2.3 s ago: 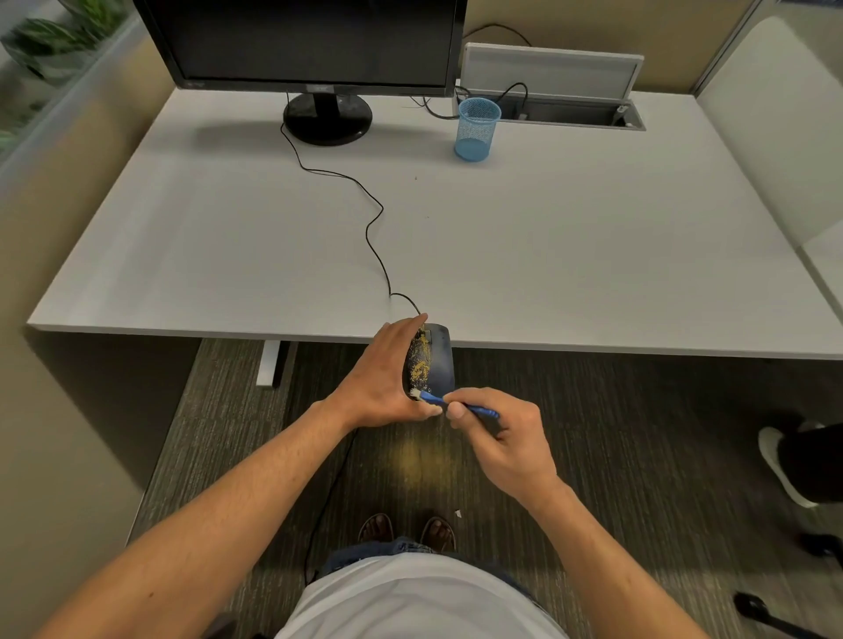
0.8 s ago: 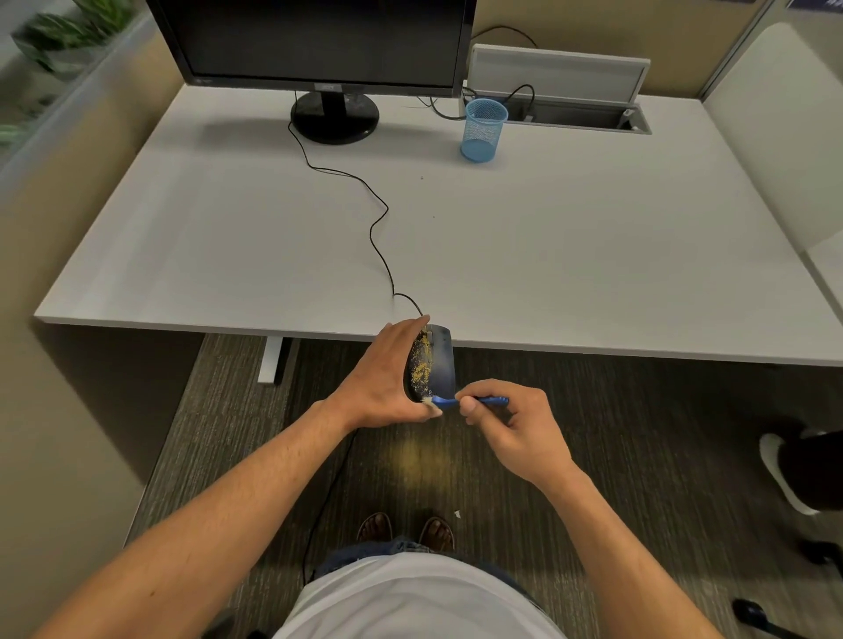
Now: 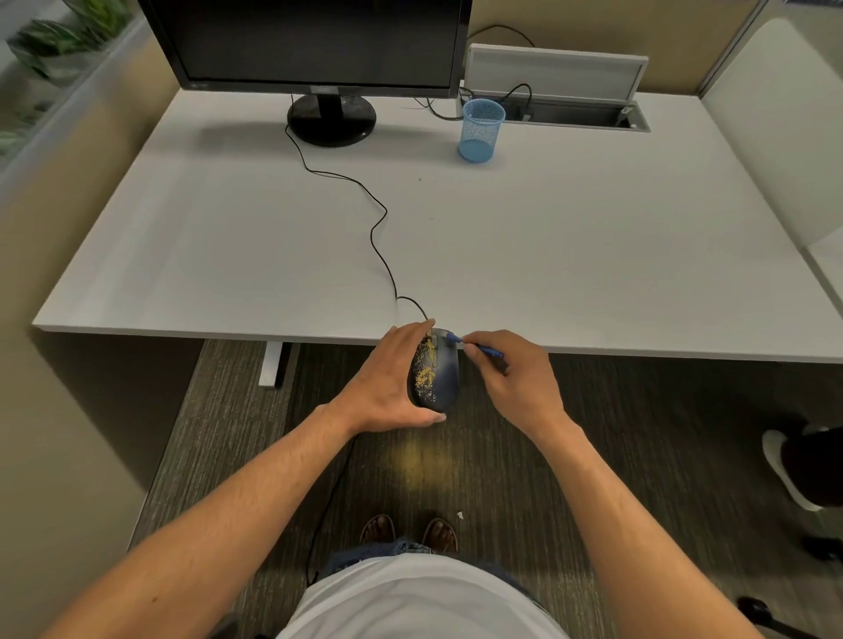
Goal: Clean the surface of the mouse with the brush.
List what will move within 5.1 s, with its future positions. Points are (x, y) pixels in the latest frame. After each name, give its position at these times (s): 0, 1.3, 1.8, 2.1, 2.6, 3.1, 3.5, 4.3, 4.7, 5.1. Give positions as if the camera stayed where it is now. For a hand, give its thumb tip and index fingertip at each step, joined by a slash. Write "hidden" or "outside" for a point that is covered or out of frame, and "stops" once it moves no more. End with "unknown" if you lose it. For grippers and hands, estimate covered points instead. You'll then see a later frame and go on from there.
dark wired computer mouse: (433, 370) (422, 365) (419, 360) (421, 363) (423, 372) (426, 380) (428, 383) (425, 372) stops
small blue brush: (476, 347) (461, 363) (456, 421) (463, 411) (481, 351) (449, 332) (431, 338) (409, 338) stops
left hand: (449, 415)/(435, 320) (436, 411)/(422, 316) (433, 405)/(417, 312) (431, 408)/(418, 314) (432, 418)/(423, 316) (437, 426)/(428, 317) (439, 425)/(428, 317) stops
right hand: (470, 348)/(465, 336) (455, 368)/(448, 353) (453, 426)/(447, 415) (464, 415)/(455, 405) (488, 347)/(487, 344) (456, 329)/(455, 329) (436, 333)/(434, 336) (429, 380)/(435, 341) (434, 387)/(441, 338) (435, 387)/(440, 342)

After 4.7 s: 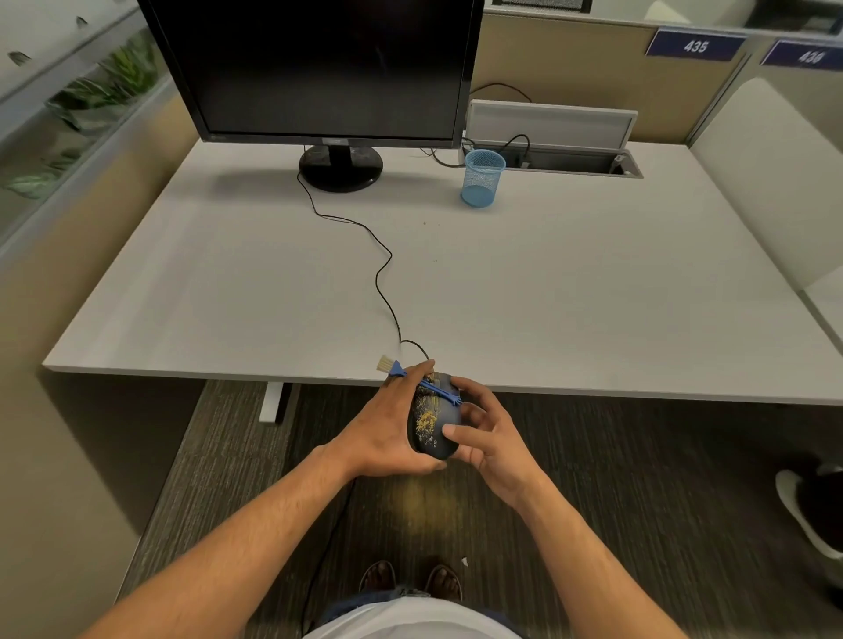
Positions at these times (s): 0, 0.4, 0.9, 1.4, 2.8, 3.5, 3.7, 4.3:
dark wired computer mouse: (435, 416) (434, 418) (433, 419) (435, 424) (436, 424) (444, 425) stops
small blue brush: (420, 381) (419, 383) (415, 383) (403, 374) (417, 426) (400, 437) (422, 452) (379, 439)
left hand: (447, 464)/(433, 361) (447, 467)/(434, 361) (452, 452)/(431, 360) (415, 388)/(424, 364) (430, 427)/(432, 414) (412, 438)/(412, 427) (435, 455)/(436, 441) (390, 444)/(391, 431)
right hand: (441, 433)/(447, 383) (441, 433)/(446, 386) (445, 430)/(448, 389) (442, 434)/(447, 391) (441, 436)/(446, 392) (454, 439)/(460, 395) stops

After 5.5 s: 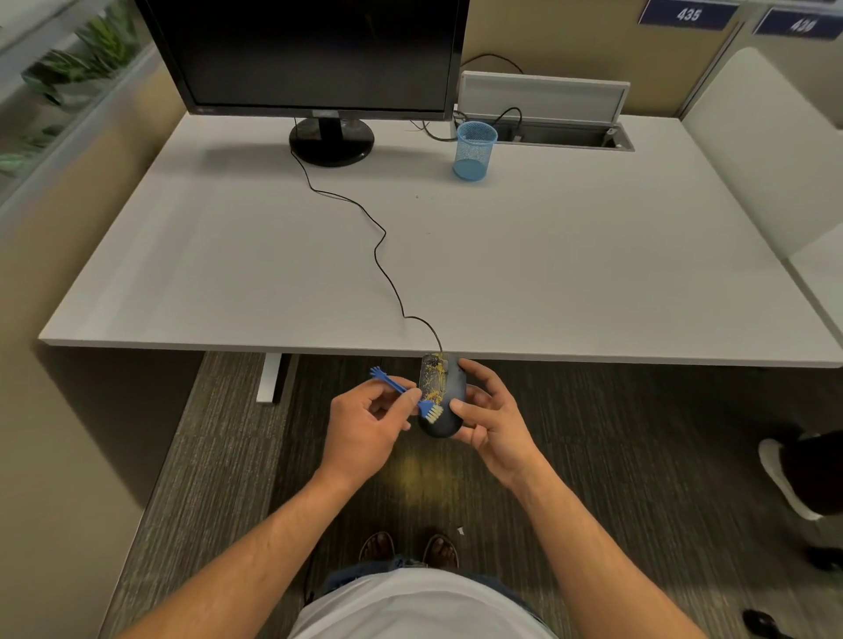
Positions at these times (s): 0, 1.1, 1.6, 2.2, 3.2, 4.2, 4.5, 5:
dark wired computer mouse: (441, 394) (440, 402) (437, 406) (436, 407) (436, 415) (429, 422) stops
small blue brush: (406, 394) (377, 385) (393, 385) (400, 396) (386, 384) (387, 379) (389, 387) (401, 383)
left hand: (416, 394)/(417, 386) (385, 381)/(386, 380) (401, 383)/(403, 379) (406, 394)/(408, 390) (392, 379)/(394, 374) (393, 376)/(395, 373) (396, 383)/(398, 379) (407, 379)/(409, 376)
right hand: (447, 407)/(455, 365) (448, 415)/(454, 372) (443, 419)/(450, 375) (444, 420)/(450, 376) (444, 426)/(448, 383) (433, 448)/(442, 390) stops

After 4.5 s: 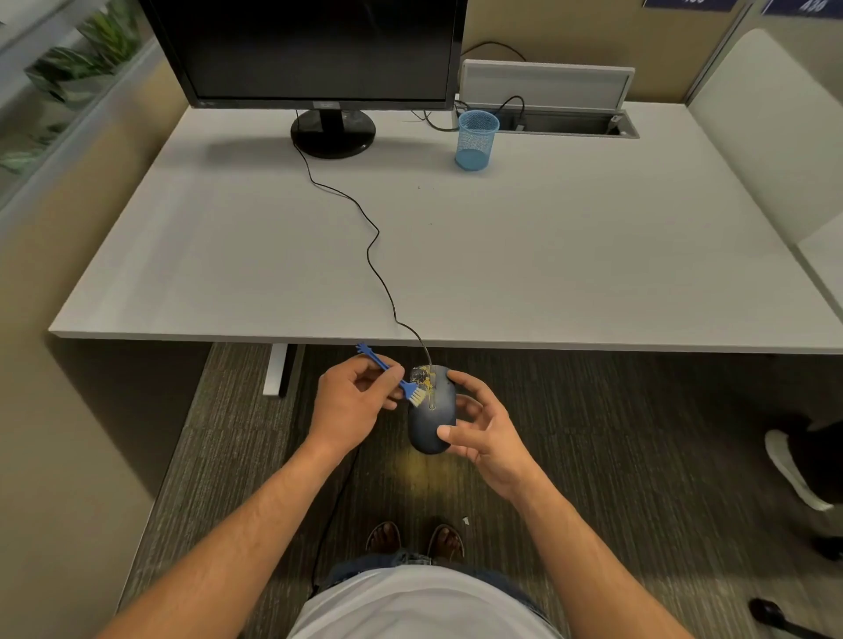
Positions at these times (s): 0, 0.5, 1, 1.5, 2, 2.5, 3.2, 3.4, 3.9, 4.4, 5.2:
dark wired computer mouse: (431, 410) (435, 409) (434, 410) (439, 408) (440, 408) (444, 410) (447, 412) (444, 413) stops
small blue brush: (391, 374) (403, 370) (407, 373) (396, 362) (392, 352) (405, 352) (393, 343) (412, 346) (404, 347) (415, 348) (413, 343)
left hand: (398, 370)/(400, 367) (409, 366)/(410, 363) (413, 369)/(415, 365) (402, 359)/(404, 356) (400, 348)/(401, 346) (410, 347)/(412, 346) (400, 337)/(401, 339) (418, 340)/(418, 341) (410, 342)/(410, 343) (422, 344)/(423, 342) (420, 338)/(420, 340)
right hand: (435, 435)/(444, 377) (439, 432)/(446, 377) (439, 432)/(445, 377) (442, 432)/(451, 376) (444, 430)/(451, 375) (448, 433)/(453, 376) (452, 434)/(458, 377) (448, 436)/(455, 379) stops

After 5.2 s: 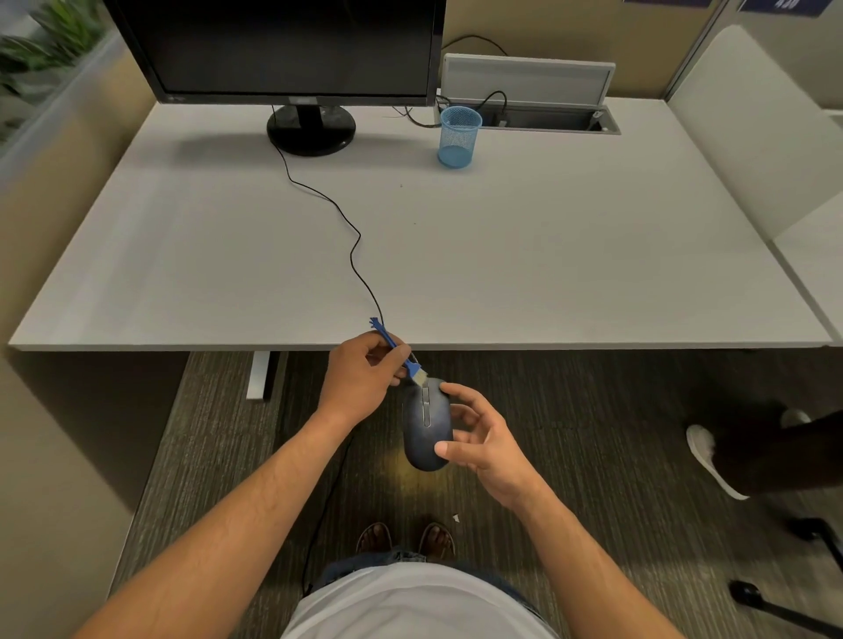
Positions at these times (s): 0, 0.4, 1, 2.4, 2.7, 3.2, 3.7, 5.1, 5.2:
small blue brush: (398, 350) (398, 361) (410, 388) (414, 386) (416, 370) (414, 393) (422, 382) (394, 376) (396, 370)
left hand: (405, 345)/(405, 347) (408, 357)/(406, 356) (422, 392)/(422, 386) (428, 387)/(428, 384) (425, 368)/(421, 365) (428, 394)/(427, 391) (430, 378)/(426, 377) (405, 373)/(401, 378) (408, 369)/(406, 370)
right hand: (432, 448)/(439, 387) (433, 443)/(441, 382) (435, 442)/(441, 384) (438, 448)/(444, 390) (438, 451)/(444, 391) (436, 450)/(443, 391) (437, 456)/(442, 396) (434, 465)/(439, 402) (432, 464)/(438, 400)

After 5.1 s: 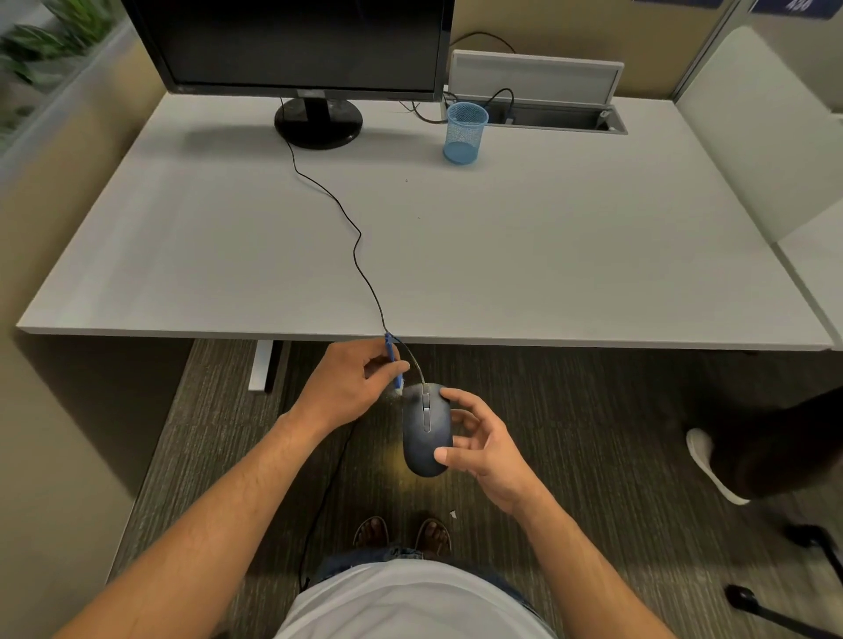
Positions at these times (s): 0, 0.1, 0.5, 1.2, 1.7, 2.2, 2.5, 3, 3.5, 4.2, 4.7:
small blue brush: (394, 365) (396, 360) (396, 358) (410, 348) (407, 350) (415, 351) (416, 354) (410, 356) stops
left hand: (405, 362)/(401, 367) (408, 358)/(406, 359) (408, 355)/(404, 358) (424, 350)/(422, 350) (416, 347)/(414, 348) (425, 346)/(419, 351) (425, 352)/(419, 356) (418, 355)/(413, 358) stops

